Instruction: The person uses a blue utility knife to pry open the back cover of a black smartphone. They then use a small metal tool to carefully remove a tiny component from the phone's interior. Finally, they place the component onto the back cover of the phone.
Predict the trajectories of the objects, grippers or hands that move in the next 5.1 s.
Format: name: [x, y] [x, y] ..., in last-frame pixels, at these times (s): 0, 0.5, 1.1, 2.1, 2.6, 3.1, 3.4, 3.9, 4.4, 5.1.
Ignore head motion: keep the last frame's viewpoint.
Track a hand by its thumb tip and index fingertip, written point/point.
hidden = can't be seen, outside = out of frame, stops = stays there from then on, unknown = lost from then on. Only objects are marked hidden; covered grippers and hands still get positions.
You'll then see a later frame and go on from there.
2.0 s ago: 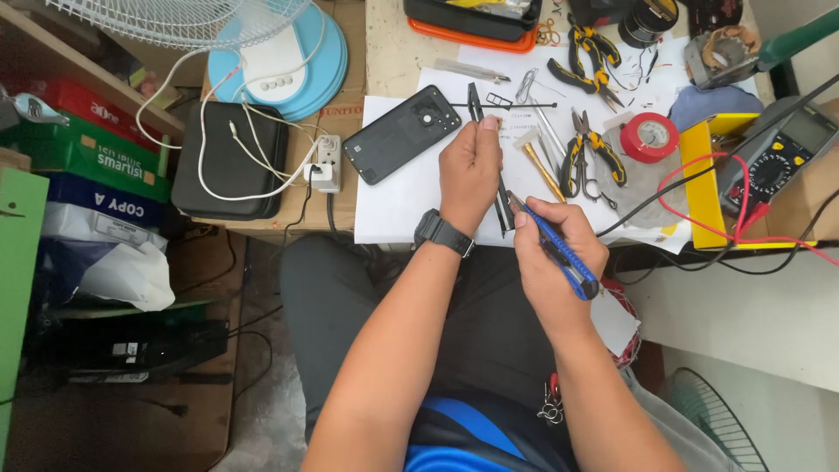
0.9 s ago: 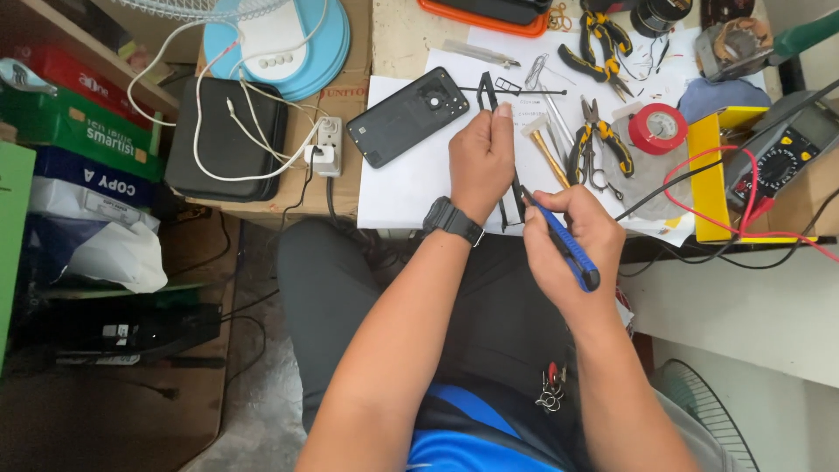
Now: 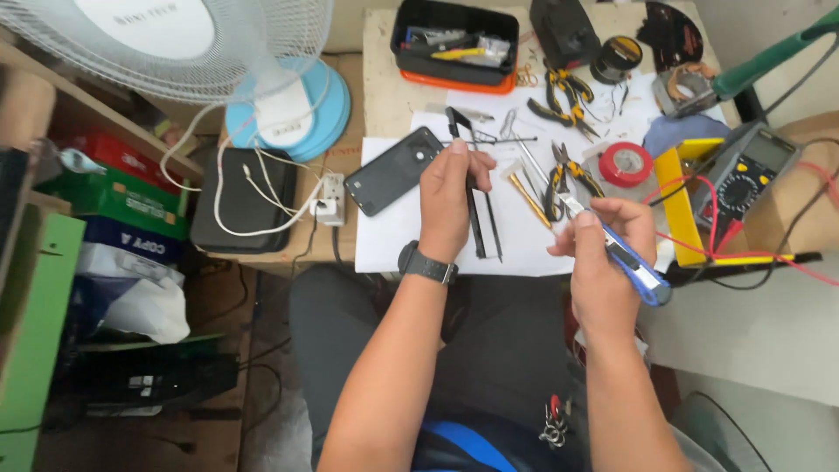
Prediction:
black plastic phone frame: [473, 182] [442, 185] [444, 187] [457, 191] [437, 198] [411, 219] [418, 225] stops
blue utility knife: [616, 252] [545, 241] [520, 247] [495, 217] stops
yellow and black pliers: [566, 176] [566, 176] [566, 176] [565, 176] [578, 152] [464, 285] stops
left hand: [456, 140]/[480, 179] [401, 150]/[418, 165] [400, 150]/[420, 174] [434, 167]/[438, 191] [424, 168]/[443, 164] [418, 178]/[445, 192] [427, 185]/[452, 197] [440, 183]/[456, 189] stops
right hand: [593, 217]/[597, 208] [526, 227]/[530, 201] [502, 237]/[501, 213] [548, 194]/[566, 167] [597, 189]/[571, 147] [469, 289]/[454, 274] [463, 290]/[449, 273] stops

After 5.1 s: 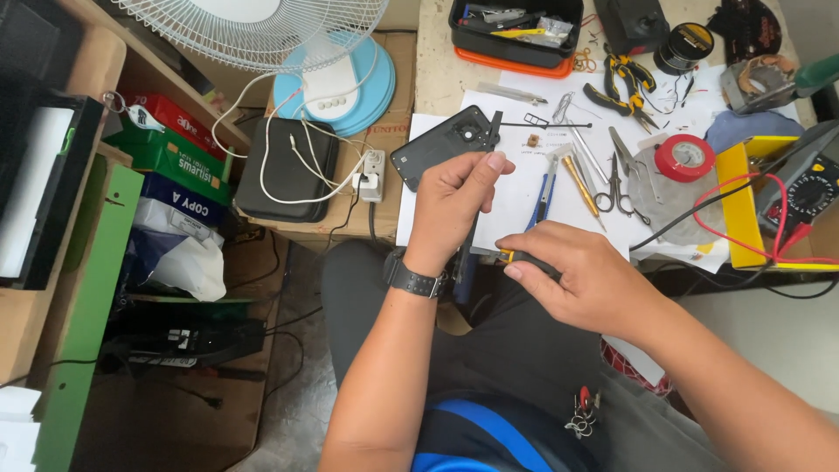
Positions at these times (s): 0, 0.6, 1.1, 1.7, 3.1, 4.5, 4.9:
left hand: [498, 154]/[512, 164] [498, 152]/[514, 164] [480, 145]/[516, 164] [473, 155]/[519, 170] [471, 151]/[505, 169] [476, 153]/[510, 172] [481, 154]/[514, 173]

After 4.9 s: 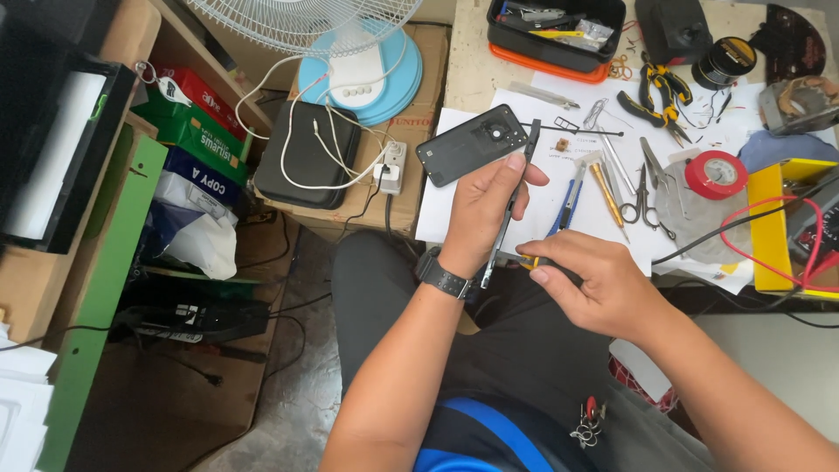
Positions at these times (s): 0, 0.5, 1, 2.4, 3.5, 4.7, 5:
left hand: [517, 153]/[547, 175] [517, 157]/[544, 176] [516, 155]/[542, 175] [512, 154]/[548, 176] [496, 148]/[532, 170] [508, 151]/[536, 175] [505, 151]/[536, 174]

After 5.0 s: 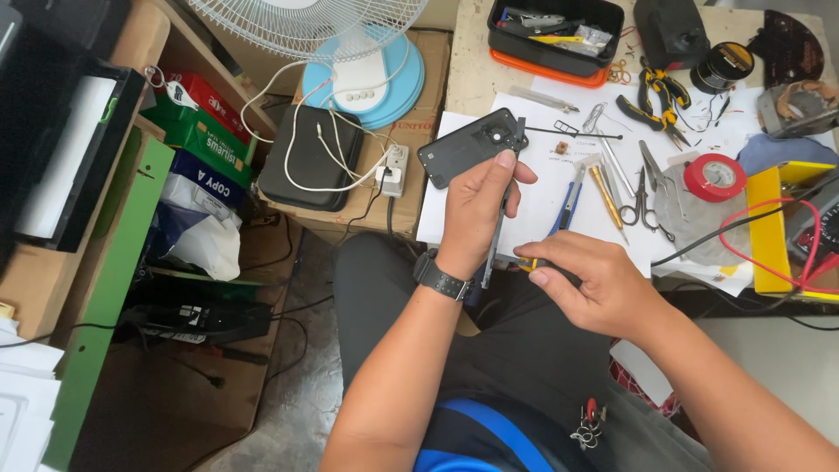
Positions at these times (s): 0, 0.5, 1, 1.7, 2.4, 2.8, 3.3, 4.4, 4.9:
black plastic phone frame: [505, 203] [505, 204] [490, 197] [516, 168] [543, 144] [530, 159] [524, 163] [522, 166] [516, 175]
blue utility knife: [569, 205] [569, 205] [569, 205] [568, 208] [592, 220] [585, 232] [573, 229] [572, 231] [562, 237]
yellow and black pliers: [539, 265] [539, 265] [575, 225] [635, 179] stops
left hand: [505, 152]/[535, 175] [507, 154]/[534, 177] [482, 146]/[514, 156] [506, 141]/[528, 143] [565, 159]/[566, 154] [531, 146]/[539, 144] [517, 150]/[533, 154] [524, 157]/[532, 159] [515, 164]/[522, 163]
right hand: [536, 266]/[516, 255] [536, 266]/[516, 256] [571, 233]/[558, 210] [561, 200]/[582, 183] [584, 213]/[584, 199] [574, 217]/[569, 209] [567, 220]/[561, 211] [564, 217]/[556, 212] [559, 224]/[551, 222]

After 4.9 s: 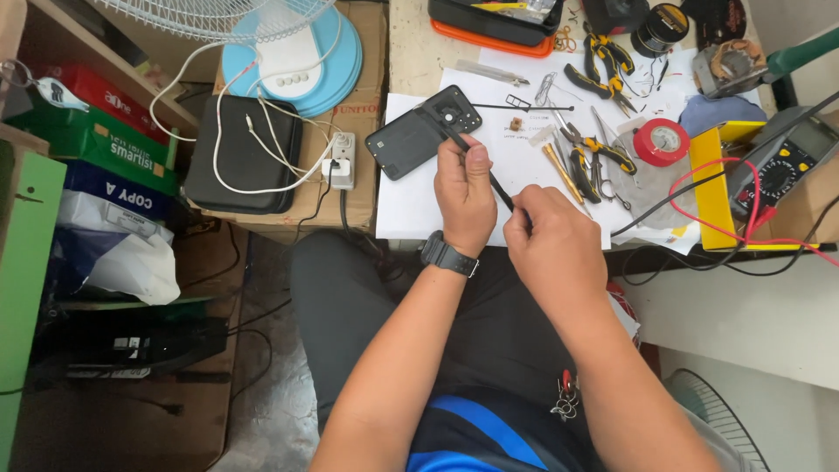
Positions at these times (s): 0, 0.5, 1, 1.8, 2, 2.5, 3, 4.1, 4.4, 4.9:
black plastic phone frame: [475, 160] [460, 160] [456, 163] [458, 161] [456, 161] [457, 162] [457, 165] [459, 170] [463, 169] [465, 175]
blue utility knife: [530, 223] [556, 225] [529, 223] [527, 215] [527, 216] [528, 218] hidden hidden [542, 222] [538, 234]
left hand: [473, 148]/[480, 146] [432, 143]/[464, 149] [426, 148]/[463, 160] [428, 149]/[465, 161] [428, 149]/[465, 162] [428, 148]/[465, 162] [427, 150]/[463, 164] [428, 147]/[463, 168] [429, 145]/[463, 165] [432, 145]/[474, 173]
right hand: [525, 209]/[516, 207] [548, 211]/[542, 205] [518, 212]/[509, 209] [516, 208]/[507, 207] [515, 208]/[508, 206] [514, 207]/[508, 208] [511, 205]/[512, 223] [518, 223]/[521, 240] [533, 218]/[535, 214] [523, 223]/[519, 223]

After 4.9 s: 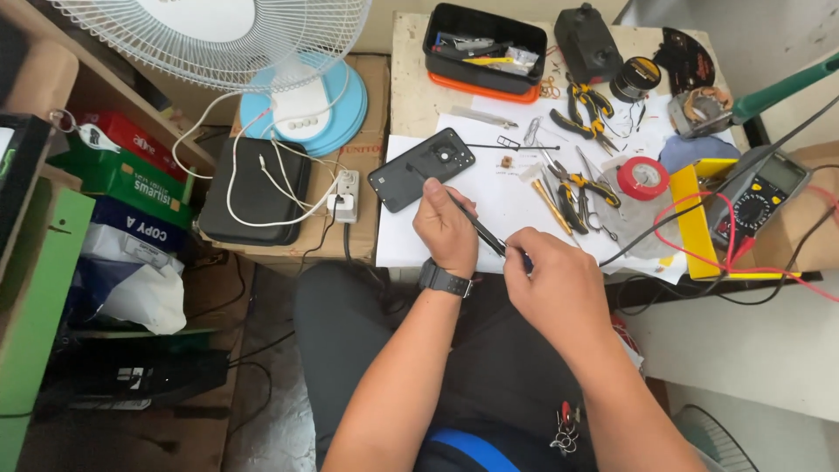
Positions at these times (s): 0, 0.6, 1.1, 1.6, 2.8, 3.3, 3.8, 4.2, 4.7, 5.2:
left hand: [427, 181]/[466, 206] [429, 183]/[467, 207] [433, 184]/[467, 207] [434, 182]/[470, 210] [428, 181]/[467, 205] [430, 180]/[469, 207] [432, 180]/[470, 210] [438, 179]/[471, 210] [444, 176]/[472, 207] [446, 178]/[471, 207]
right hand: [511, 252]/[508, 253] [510, 243]/[503, 249] [509, 244]/[504, 250] [512, 253]/[510, 266] [511, 245]/[505, 247] [511, 239]/[505, 245] [510, 251]/[512, 268] stops

